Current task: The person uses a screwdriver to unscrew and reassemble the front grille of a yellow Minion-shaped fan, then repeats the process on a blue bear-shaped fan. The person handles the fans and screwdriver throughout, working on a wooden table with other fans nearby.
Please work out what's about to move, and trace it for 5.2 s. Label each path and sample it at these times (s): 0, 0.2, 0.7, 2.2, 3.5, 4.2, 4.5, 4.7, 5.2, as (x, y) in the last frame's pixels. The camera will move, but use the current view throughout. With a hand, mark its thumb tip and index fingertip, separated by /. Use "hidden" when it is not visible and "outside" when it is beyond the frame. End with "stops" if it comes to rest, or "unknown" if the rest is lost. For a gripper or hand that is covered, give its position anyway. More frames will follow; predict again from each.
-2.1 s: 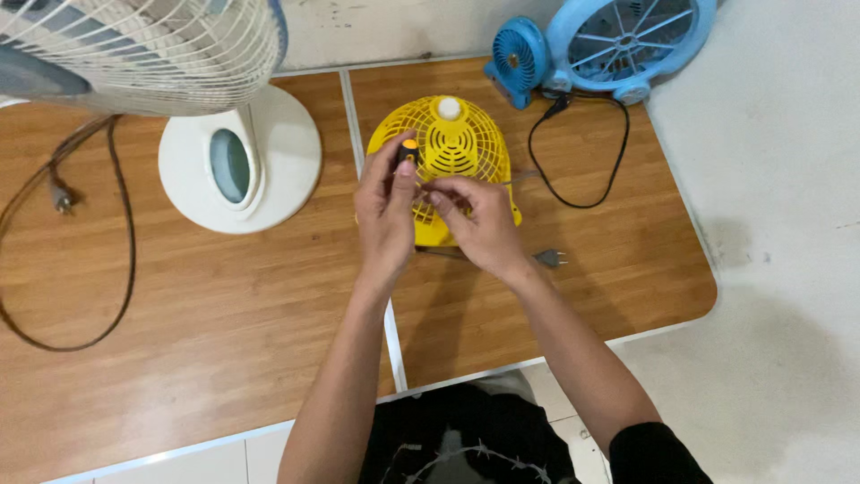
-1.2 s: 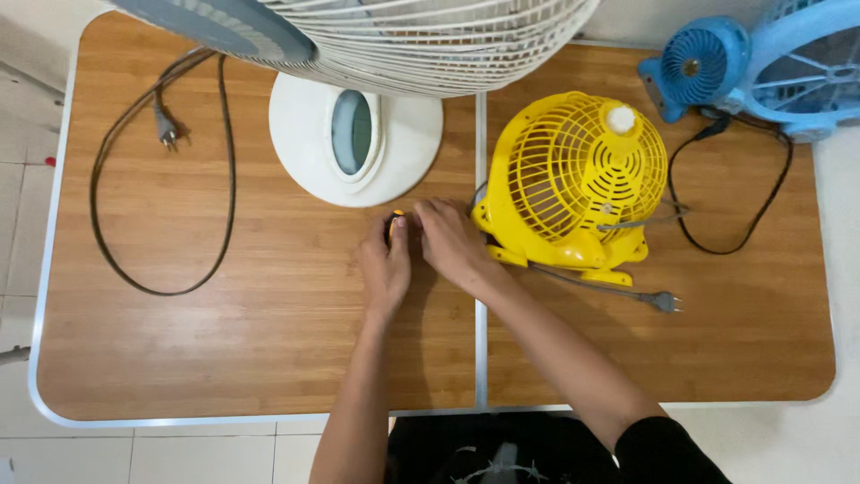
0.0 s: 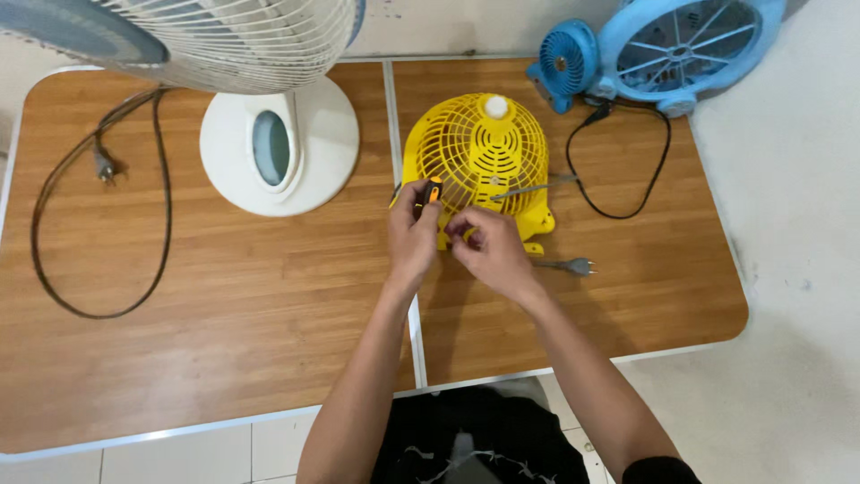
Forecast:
black and orange screwdriver: (429, 199) (476, 195) (554, 195) (554, 209) (556, 218) (557, 227) (562, 221) (557, 220) (553, 228)
left hand: (435, 198)/(434, 184) (479, 207)/(477, 182) (556, 215)/(551, 185) (562, 222)/(555, 197) (576, 228)/(570, 213) (564, 231)/(582, 217) (578, 229)/(573, 206) (576, 228)/(567, 210) (562, 226)/(580, 222)
right hand: (454, 238)/(449, 228) (503, 241)/(500, 235) (553, 234)/(553, 232) (544, 245)/(550, 233) (542, 239)/(536, 229) (538, 240)/(534, 229) (540, 236)/(538, 220) (536, 233)/(538, 219) (539, 237)/(532, 229)

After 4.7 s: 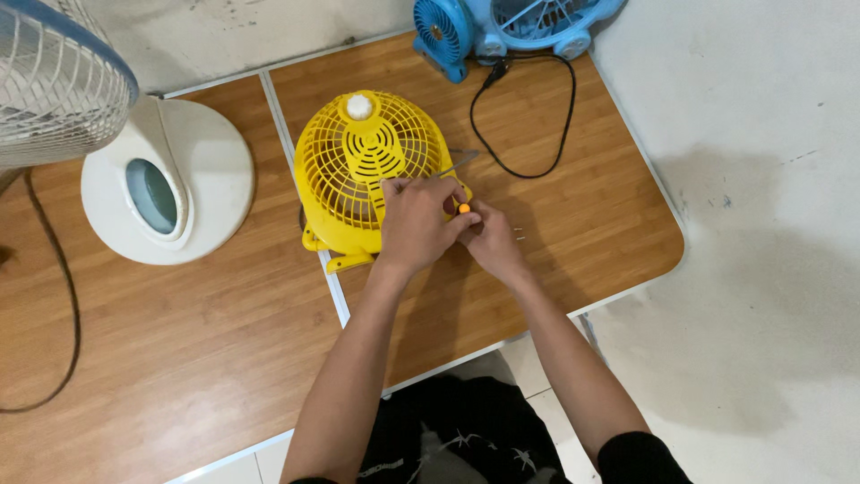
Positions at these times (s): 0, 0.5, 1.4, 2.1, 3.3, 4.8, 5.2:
left hand: (475, 221)/(461, 206) (459, 224)/(475, 216) (458, 226)/(470, 215) (475, 231)/(463, 222) (472, 234)/(475, 222) (474, 230)/(461, 221) (471, 229)/(461, 222)
right hand: (454, 227)/(454, 213) (461, 230)/(452, 223) (461, 238)/(455, 217) (461, 235)/(457, 221) (463, 239)/(458, 222) (461, 232)/(465, 226) (468, 236)/(455, 222)

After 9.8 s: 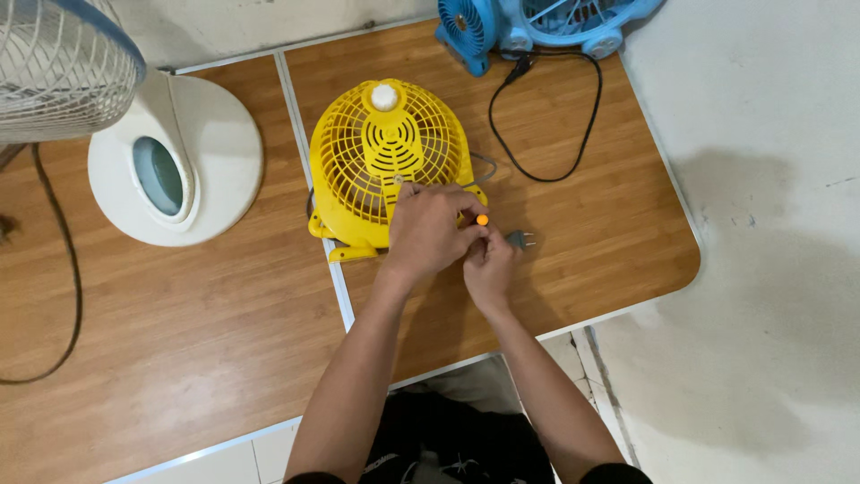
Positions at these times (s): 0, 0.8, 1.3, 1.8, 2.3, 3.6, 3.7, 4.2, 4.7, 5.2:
yellow Minion-shaped fan: (390, 165) (392, 168) (391, 169) (392, 171) (392, 170) (390, 168) (391, 168) (390, 167) (391, 165) (383, 184)
black and orange screwdriver: (481, 223) (484, 223) (483, 224) (482, 226) (483, 231) (483, 229) (482, 228) (483, 227) (477, 224) (434, 192)
left hand: (482, 233)/(479, 220) (488, 232)/(481, 221) (484, 234)/(480, 218) (486, 235)/(479, 224) (482, 240)/(483, 227) (483, 237)/(479, 226) (482, 237)/(478, 226) (479, 238)/(489, 225) (475, 241)/(482, 223) (448, 201)/(439, 163)
right hand: (477, 236)/(470, 226) (486, 236)/(474, 226) (476, 233)/(470, 226) (481, 237)/(471, 232) (477, 237)/(467, 233) (477, 235)/(470, 226) (473, 233)/(468, 224) (484, 239)/(470, 228) (472, 235)/(469, 228) (474, 230)/(476, 208)

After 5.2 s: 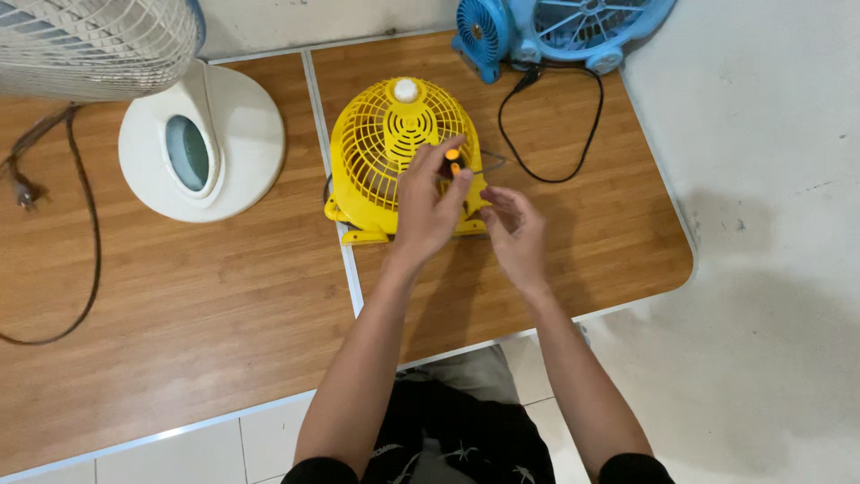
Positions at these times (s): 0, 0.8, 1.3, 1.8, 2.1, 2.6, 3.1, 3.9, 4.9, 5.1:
yellow Minion-shaped fan: (406, 159) (406, 159) (400, 160) (405, 170) (414, 176) (423, 181) (441, 140) (406, 122) (370, 117) (367, 118)
black and orange screwdriver: (454, 165) (375, 212) (395, 195) (362, 195) (354, 195) (348, 195) (342, 195) (326, 182) (313, 170) (299, 157)
left hand: (467, 174)/(461, 139) (410, 211)/(388, 188) (431, 221)/(393, 170) (387, 215)/(378, 164) (380, 212)/(379, 163) (373, 216)/(378, 161) (363, 208)/(368, 159) (351, 179)/(339, 148) (413, 206)/(331, 133) (393, 201)/(322, 119)
right hand: (486, 211)/(489, 191) (455, 185)/(452, 164) (434, 173)/(447, 131) (448, 181)/(463, 153) (488, 157)/(493, 155) (509, 154)/(481, 151) (531, 123)/(521, 123) (445, 143)/(467, 116) (412, 162)/(415, 147) (389, 173)/(396, 145)

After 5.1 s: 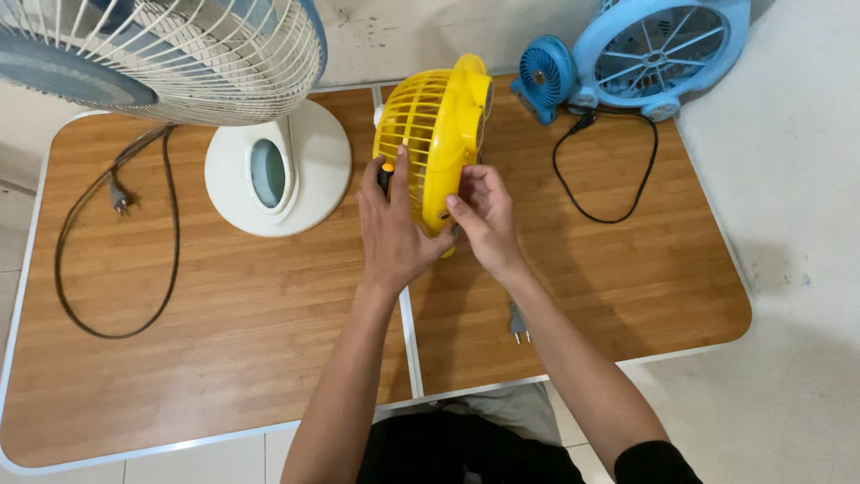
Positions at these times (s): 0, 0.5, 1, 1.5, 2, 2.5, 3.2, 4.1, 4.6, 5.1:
yellow Minion-shaped fan: (434, 148) (434, 148) (440, 143) (438, 147) (430, 149) (444, 158) (443, 157) (460, 160) (454, 160) (450, 160)
black and orange screwdriver: (384, 179) (381, 234) (357, 256) (343, 262) stops
left hand: (451, 224)/(398, 147) (384, 248)/(384, 227) (376, 263)/(377, 243) (427, 263)/(388, 207) (440, 233)/(395, 194) (400, 223)/(368, 173) (413, 212)/(382, 192) (415, 134)/(417, 123) (456, 152)/(424, 99) (459, 163)/(451, 120)
right hand: (450, 198)/(458, 174) (442, 229)/(455, 184) (440, 233)/(454, 181) (453, 227)/(450, 190) (441, 230)/(433, 200) (460, 206)/(464, 193) (522, 200)/(529, 186) (529, 94)/(529, 89) (534, 125)/(528, 118) (534, 131)/(530, 126)

